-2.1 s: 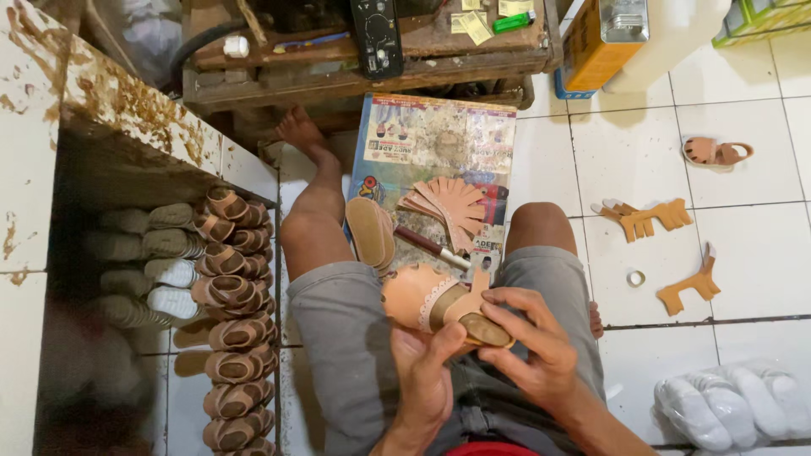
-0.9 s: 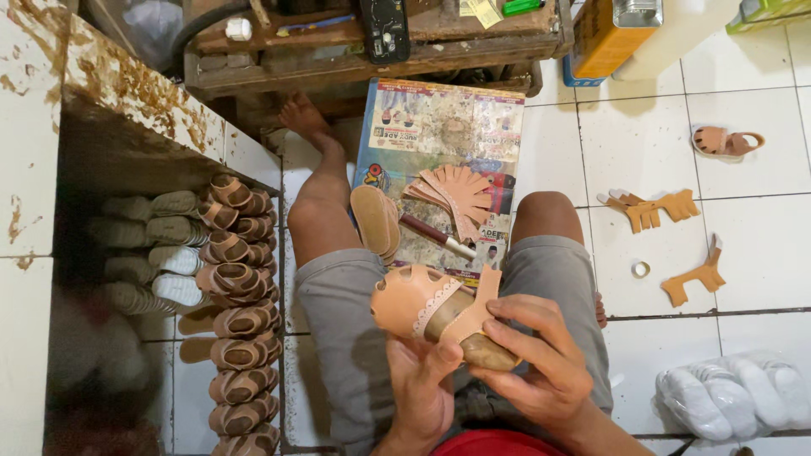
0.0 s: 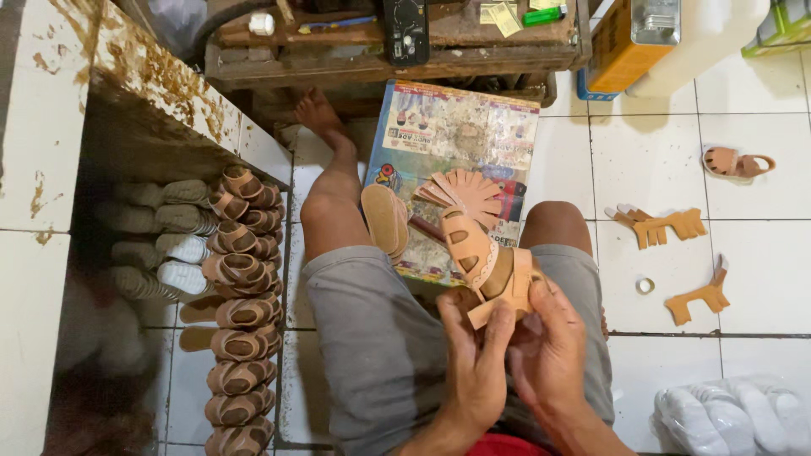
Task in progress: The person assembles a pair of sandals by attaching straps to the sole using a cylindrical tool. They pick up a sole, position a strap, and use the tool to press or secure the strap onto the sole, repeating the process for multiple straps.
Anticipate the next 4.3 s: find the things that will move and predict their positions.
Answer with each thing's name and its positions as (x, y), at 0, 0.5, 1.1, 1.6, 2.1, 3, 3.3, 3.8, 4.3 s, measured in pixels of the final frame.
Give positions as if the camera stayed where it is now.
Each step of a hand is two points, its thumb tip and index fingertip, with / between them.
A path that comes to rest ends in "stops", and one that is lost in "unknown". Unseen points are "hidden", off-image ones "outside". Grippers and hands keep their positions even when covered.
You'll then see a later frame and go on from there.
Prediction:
tan sandal on a shoe last: (485, 269) (486, 255) (332, 322) (339, 321) (342, 326) (366, 346) (375, 350) (368, 349) (404, 325)
left hand: (499, 310)/(483, 289) (465, 303)/(448, 283) (336, 316)/(332, 310) (343, 321)/(333, 317) (350, 328)/(344, 320) (360, 372)/(353, 342) (356, 386)/(350, 368) (360, 385)/(346, 365) (366, 358)/(371, 351)
right hand: (545, 286)/(519, 269) (493, 304)/(486, 301) (334, 317)/(325, 301) (337, 291)/(338, 290) (343, 316)/(354, 308) (366, 375)/(376, 332) (369, 361)/(365, 327) (352, 335)/(347, 327) (402, 311)/(376, 277)

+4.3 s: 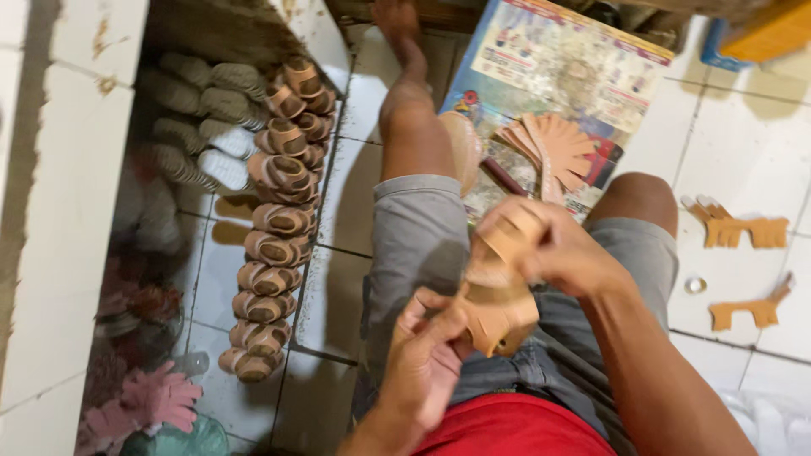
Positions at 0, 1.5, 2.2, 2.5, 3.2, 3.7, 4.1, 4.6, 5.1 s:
tan sandal on a shoe last: (501, 281) (513, 281) (437, 271) (430, 277) (439, 281) (492, 217) (526, 241) (536, 255) (527, 260)
left hand: (448, 306)/(451, 299) (461, 303)/(453, 284) (421, 295)/(411, 277) (423, 294)/(407, 281) (430, 304)/(430, 282) (491, 276)/(436, 244) (520, 300)/(494, 211) (524, 313)/(506, 226) (516, 289)/(513, 232)
right hand: (512, 266)/(477, 221) (531, 281)/(506, 216) (433, 251)/(426, 236) (458, 278)/(423, 258) (437, 279)/(420, 250) (522, 245)/(498, 193) (558, 273)/(522, 217) (594, 277)/(536, 232) (559, 279)/(547, 230)

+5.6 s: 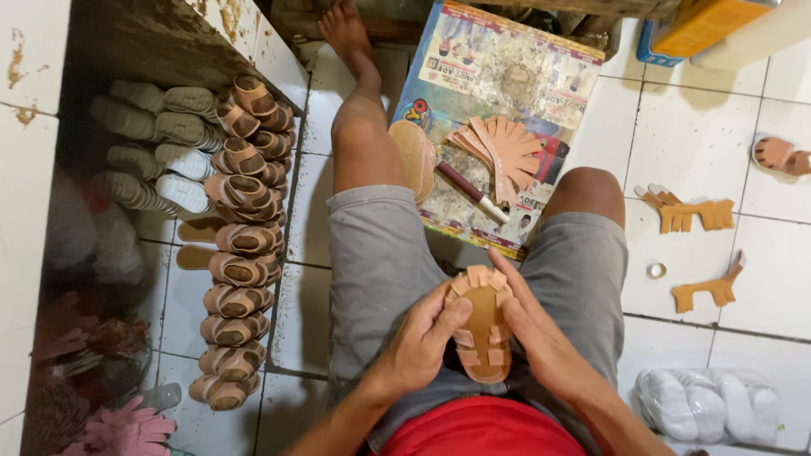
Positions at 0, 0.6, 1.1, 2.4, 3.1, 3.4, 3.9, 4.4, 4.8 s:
tan sandal on a shoe last: (482, 323) (480, 338) (469, 289) (408, 253) (383, 268) (358, 243) (354, 217) (356, 206) (351, 207)
maroon cylindrical tool with metal end: (471, 193) (471, 193) (471, 193) (450, 187) (458, 211) (460, 234) (482, 218) (452, 217) (455, 221)
left hand: (461, 303)/(477, 284) (480, 314)/(477, 306) (493, 340)/(441, 245) (383, 230)/(383, 200) (337, 259)/(375, 225) (313, 237)/(359, 209) (324, 215)/(341, 173) (316, 184)/(352, 169) (306, 186)/(354, 172)
right hand: (512, 302)/(496, 258) (503, 314)/(485, 293) (505, 279)/(502, 262) (463, 202)/(463, 178) (480, 212)/(459, 210) (474, 221)/(454, 228) (487, 216)/(469, 219) (463, 226)/(453, 228) (466, 227)/(456, 231)

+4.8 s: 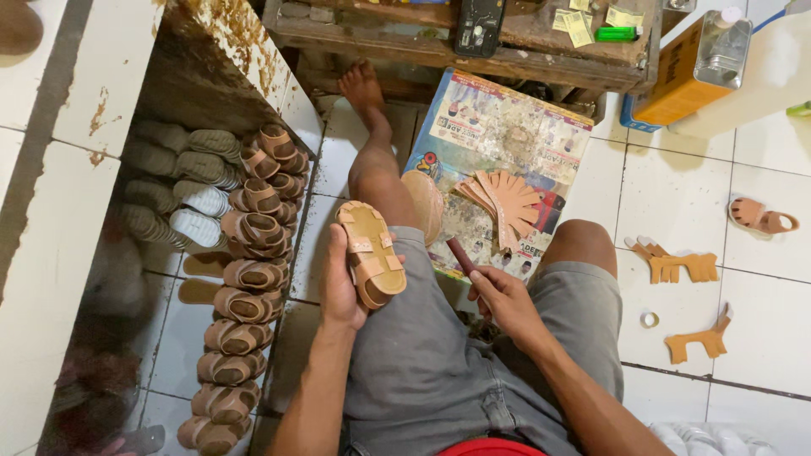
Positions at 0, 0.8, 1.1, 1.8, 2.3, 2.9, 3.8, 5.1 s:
tan sandal on a shoe last: (370, 252) (382, 255) (382, 255) (378, 258) (378, 258) (377, 256) (396, 242) (393, 235)
left hand: (331, 231)/(374, 219) (350, 225)/(380, 222) (356, 225)/(380, 218) (348, 229)/(377, 222) (345, 232)/(376, 221) (344, 230)/(376, 221) (373, 211)/(389, 205) (372, 205)/(385, 194)

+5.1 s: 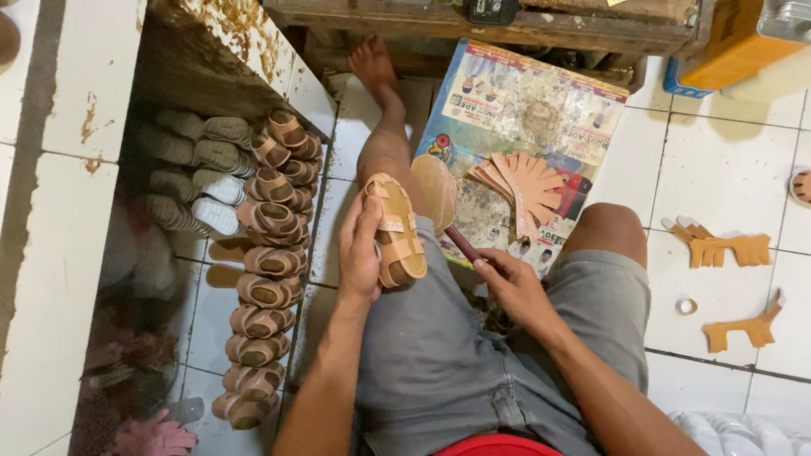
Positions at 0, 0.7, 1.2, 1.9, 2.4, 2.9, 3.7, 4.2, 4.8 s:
tan sandal on a shoe last: (394, 229) (394, 231) (394, 230) (390, 235) (390, 237) (390, 237) (378, 225) (388, 227) (394, 226)
maroon cylindrical tool with metal end: (470, 253) (467, 257) (470, 256) (475, 248) (472, 251) (475, 250) (478, 246) (504, 256) (459, 242)
left hand: (370, 200)/(386, 185) (368, 200)/(386, 188) (369, 199)/(389, 188) (359, 206)/(381, 199) (361, 207)/(384, 196) (361, 209)/(386, 201) (350, 195)/(371, 182) (366, 202)/(372, 180) (389, 194)/(396, 175)
right hand: (476, 264)/(471, 255) (474, 268)/(469, 260) (474, 267)/(470, 257) (481, 258)/(472, 249) (477, 260)/(469, 251) (478, 258)/(470, 250) (484, 253)/(476, 243) (515, 249)/(489, 249) (465, 251)/(459, 227)

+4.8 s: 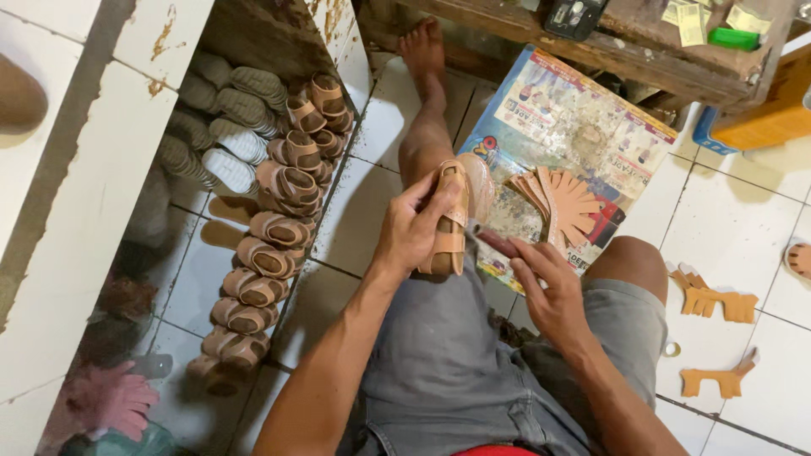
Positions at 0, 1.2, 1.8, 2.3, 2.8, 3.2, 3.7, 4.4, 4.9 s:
tan sandal on a shoe last: (447, 220) (452, 220) (451, 225) (457, 221) (441, 217) (445, 218) (439, 219) (443, 244) (449, 243)
maroon cylindrical tool with metal end: (507, 250) (505, 251) (491, 244) (476, 237) (457, 242) (453, 236) (460, 259) (516, 263) (505, 251)
left hand: (454, 188)/(457, 170) (463, 192)/(456, 164) (463, 187)/(467, 173) (466, 191)/(470, 169) (437, 185)/(452, 189) (443, 189)/(455, 193) (435, 187)/(449, 184) (448, 193)/(461, 192) (460, 195)/(466, 196)
right hand: (510, 260)/(510, 235) (507, 261)/(501, 235) (503, 259)/(503, 232) (490, 261)/(491, 236) (471, 263)/(469, 237) (471, 260)/(470, 234) (467, 269)/(465, 245) (524, 279)/(513, 255) (512, 264)/(511, 234)

